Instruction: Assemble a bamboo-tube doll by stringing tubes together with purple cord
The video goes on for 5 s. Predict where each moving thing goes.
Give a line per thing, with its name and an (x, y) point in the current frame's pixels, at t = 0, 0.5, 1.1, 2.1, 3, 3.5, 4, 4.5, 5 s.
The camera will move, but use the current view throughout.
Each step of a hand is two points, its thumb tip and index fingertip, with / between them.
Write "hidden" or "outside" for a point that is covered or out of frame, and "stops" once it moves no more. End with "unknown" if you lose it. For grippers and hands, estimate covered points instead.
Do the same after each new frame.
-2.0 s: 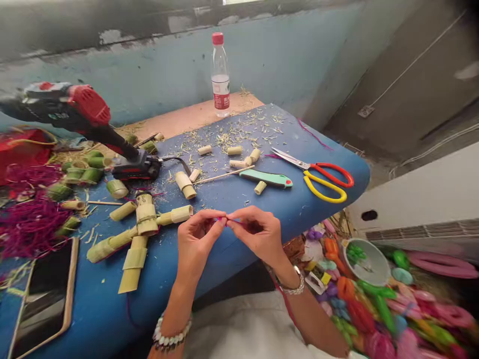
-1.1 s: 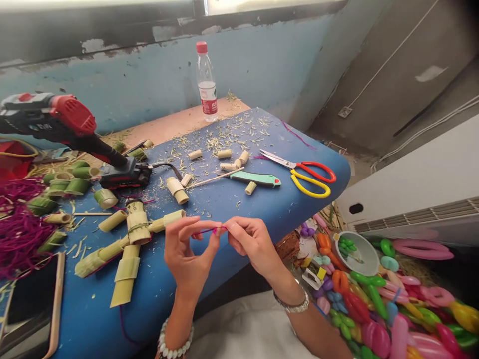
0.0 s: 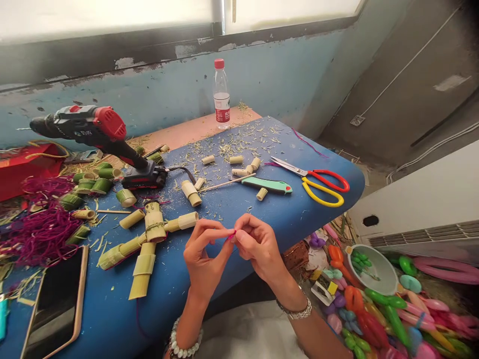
purple cord: (233, 233) (230, 234) (221, 234) (234, 229) (232, 226) (234, 229) (232, 228) (233, 226) (228, 228)
left hand: (233, 235)/(234, 233) (228, 234)/(227, 240) (220, 231)/(217, 236) (236, 232)/(233, 230) (230, 227)/(221, 228) (231, 232)/(224, 233) (230, 230)/(225, 232) (231, 228)/(230, 228) (225, 226)/(224, 229)
right hand: (235, 231)/(236, 235) (233, 228)/(235, 233) (223, 234)/(226, 238) (238, 228)/(237, 225) (239, 235)/(233, 230) (234, 235)/(241, 242) (234, 227)/(234, 234) (236, 230)/(237, 228) (232, 230)/(232, 232)

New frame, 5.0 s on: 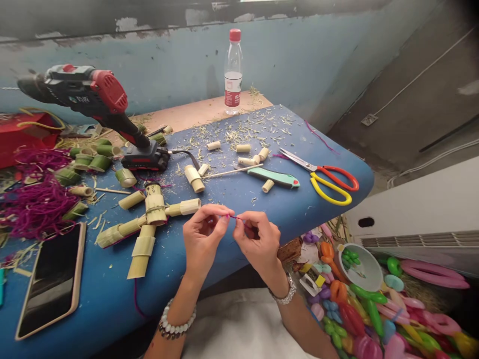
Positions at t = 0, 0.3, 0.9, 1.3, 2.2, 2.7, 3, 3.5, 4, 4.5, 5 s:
purple cord: (233, 216) (235, 217) (243, 217) (245, 220) (238, 219) (237, 217) (235, 214) (233, 221) (231, 220) (237, 219) (237, 224)
left hand: (229, 214)/(228, 217) (232, 213)/(232, 215) (243, 220)/(232, 218) (245, 223)/(239, 214) (239, 216)/(229, 212) (237, 216)/(228, 211) (234, 216)/(223, 212) (230, 219)/(222, 218) (229, 219)/(218, 219) (235, 220)/(238, 220) (235, 220)/(234, 226)
right hand: (236, 219)/(236, 221) (238, 220)/(237, 222) (244, 219)/(239, 211) (247, 221)/(245, 222) (244, 226)/(237, 225) (241, 221)/(239, 221) (235, 218)/(236, 223) (233, 226)/(237, 230) (232, 226)/(231, 223) (237, 223)/(238, 223) (238, 230)/(240, 228)

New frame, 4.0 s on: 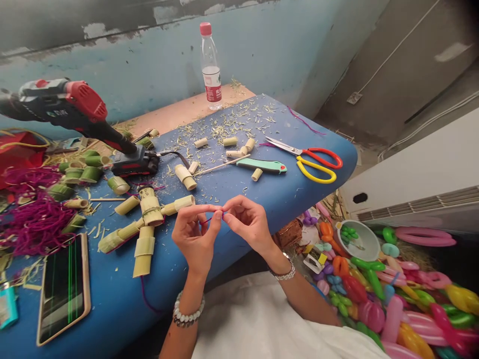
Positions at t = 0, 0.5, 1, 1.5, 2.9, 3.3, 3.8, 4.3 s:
purple cord: (222, 210) (228, 209) (229, 213) (227, 216) (232, 214) (232, 214) (228, 212) (223, 210)
left hand: (219, 209)/(210, 211) (226, 210)/(229, 209) (226, 210)/(226, 215) (221, 212)/(222, 215) (226, 213)/(228, 213) (225, 213)/(228, 215) (219, 213)/(222, 214) (220, 212)/(222, 213)
right hand: (223, 215)/(223, 214) (228, 212)/(230, 213) (230, 219)/(232, 217) (231, 211)/(230, 217) (231, 215)/(236, 215) (236, 213)/(241, 214) (236, 208)/(238, 210) (225, 213)/(223, 214)

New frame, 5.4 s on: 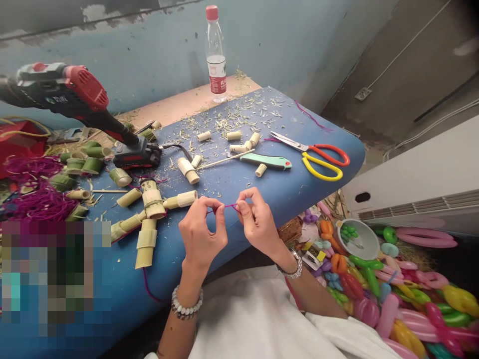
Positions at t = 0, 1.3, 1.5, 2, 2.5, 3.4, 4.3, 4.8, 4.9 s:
purple cord: (231, 205) (234, 204) (234, 204) (233, 201) (232, 200) (231, 198) (272, 230) (275, 278) (275, 292)
left hand: (220, 207)/(220, 210) (224, 205)/(225, 212) (222, 206)/(223, 213) (221, 204)/(221, 210) (220, 202)/(218, 211) (216, 200)/(215, 209) (206, 200)/(210, 202) (225, 307)/(257, 305) (268, 313)/(298, 317)
right hand: (237, 202)/(238, 206) (245, 203)/(246, 209) (244, 202)/(247, 208) (245, 199)/(246, 206) (245, 196)/(246, 204) (248, 194)/(248, 202) (329, 276)/(337, 286) unknown

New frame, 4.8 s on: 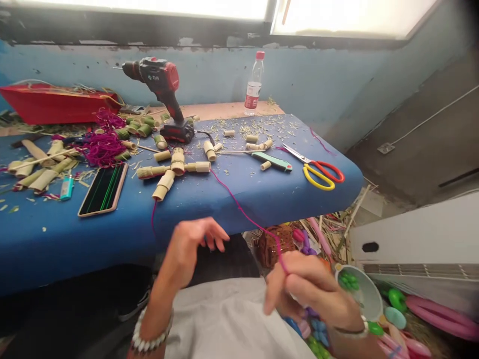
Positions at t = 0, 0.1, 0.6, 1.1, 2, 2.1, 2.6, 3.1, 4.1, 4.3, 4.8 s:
purple cord: (252, 213) (250, 217) (224, 201) (228, 193) (219, 181) (222, 183) (227, 174) (226, 164) (247, 166) (248, 153) (178, 154)
sleeved bamboo tube: (210, 151) (210, 151) (210, 151) (210, 151) (210, 151) (210, 151) (210, 151) (210, 151) (213, 131) (198, 163) (179, 198)
left hand: (213, 217)/(234, 234) (241, 234)/(263, 255) (203, 185)/(203, 204) (229, 235)/(226, 256) (154, 198)/(157, 209) (166, 196)/(167, 202) (188, 206)/(185, 212) (160, 190)/(170, 191) (216, 137)/(211, 131) (204, 166)/(201, 151) (183, 206)/(175, 186)

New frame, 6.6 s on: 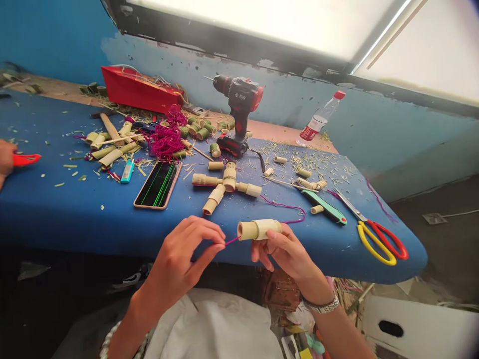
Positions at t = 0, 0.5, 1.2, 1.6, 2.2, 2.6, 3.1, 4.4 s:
purple cord: (292, 211) (279, 214) (266, 216) (267, 212) (229, 251) (224, 246) (227, 243) (230, 233)
sleeved bamboo tube: (259, 230) (284, 241) (252, 251) (241, 244) (232, 214) (233, 202) stops
right hand: (267, 230)/(245, 243) (289, 232)/(273, 246) (265, 237)/(247, 258) (262, 231)/(253, 247) (228, 211)/(239, 220) (227, 198)/(240, 206) (225, 203)/(239, 198) (234, 248)/(229, 259)

